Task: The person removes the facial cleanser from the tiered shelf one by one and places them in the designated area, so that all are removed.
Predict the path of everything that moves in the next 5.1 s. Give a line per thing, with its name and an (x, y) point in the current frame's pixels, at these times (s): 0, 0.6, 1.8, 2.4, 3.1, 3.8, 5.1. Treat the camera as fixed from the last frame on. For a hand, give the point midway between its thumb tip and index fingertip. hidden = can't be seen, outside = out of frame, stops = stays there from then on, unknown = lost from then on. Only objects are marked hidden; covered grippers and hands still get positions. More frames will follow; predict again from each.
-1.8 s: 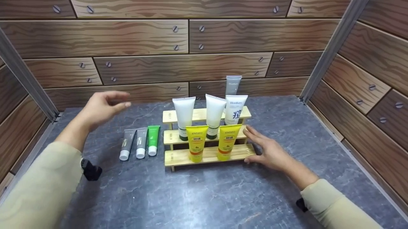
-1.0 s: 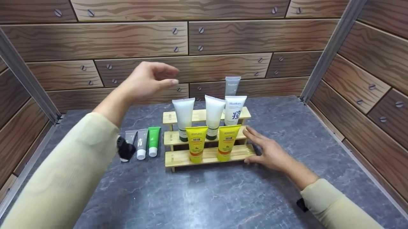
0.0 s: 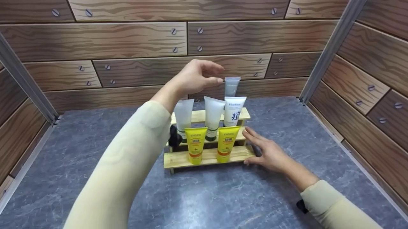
gray tube with white cap: (230, 92) (230, 92) (230, 90) (223, 85) (198, 69) (166, 70) (112, 103)
left hand: (229, 80) (241, 86) (238, 90) (231, 79) (205, 61) (173, 62) (118, 95)

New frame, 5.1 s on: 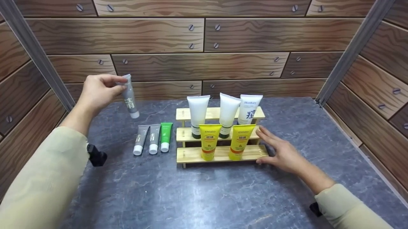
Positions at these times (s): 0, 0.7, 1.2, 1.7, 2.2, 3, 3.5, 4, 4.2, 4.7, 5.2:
gray tube with white cap: (129, 97) (116, 109) (114, 120) (118, 130) (125, 135) (130, 133) (130, 137) stops
left hand: (135, 89) (127, 99) (124, 108) (127, 118) (133, 122) (134, 126) (134, 128) (137, 132) stops

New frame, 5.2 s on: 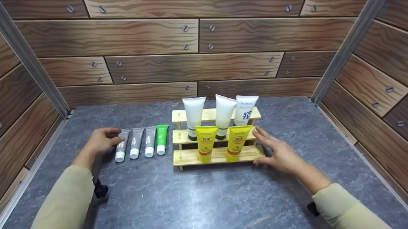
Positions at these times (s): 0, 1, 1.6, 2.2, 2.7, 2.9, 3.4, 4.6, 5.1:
white tube with dark green cap: (194, 118) (194, 118) (194, 118) (194, 118) (194, 118) (194, 118) (194, 118) (154, 110) (120, 111)
left hand: (132, 137) (125, 133) (141, 117) (175, 113) (194, 114) (199, 116) (202, 119) (164, 105) (131, 102)

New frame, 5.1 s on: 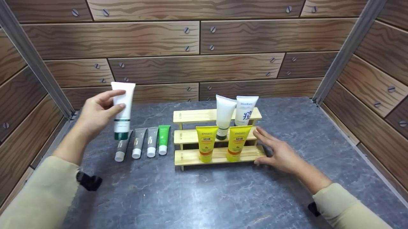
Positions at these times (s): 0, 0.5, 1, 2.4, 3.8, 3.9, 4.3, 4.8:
white tube with dark green cap: (122, 111) (102, 118) (98, 131) (105, 147) stops
left hand: (133, 103) (111, 107) (107, 119) (116, 134) (114, 139) (113, 139) (111, 140) (112, 131)

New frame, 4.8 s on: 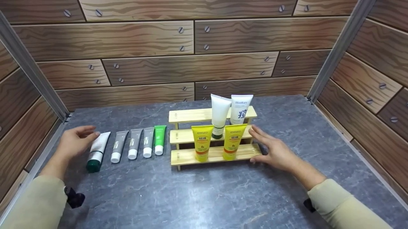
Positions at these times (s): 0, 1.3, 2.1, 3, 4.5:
white tube with dark green cap: (219, 116) (219, 116) (220, 117) (210, 108) (146, 121)
left hand: (107, 132) (205, 107) (226, 104) (215, 96) (150, 102)

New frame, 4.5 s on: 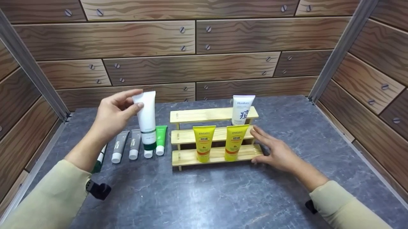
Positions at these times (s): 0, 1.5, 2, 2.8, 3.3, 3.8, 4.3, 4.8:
white tube with dark green cap: (147, 121) (154, 171) (157, 181) (159, 188) stops
left hand: (151, 102) (160, 151) (164, 160) (168, 167) (169, 169) (169, 169) (170, 168) (165, 168)

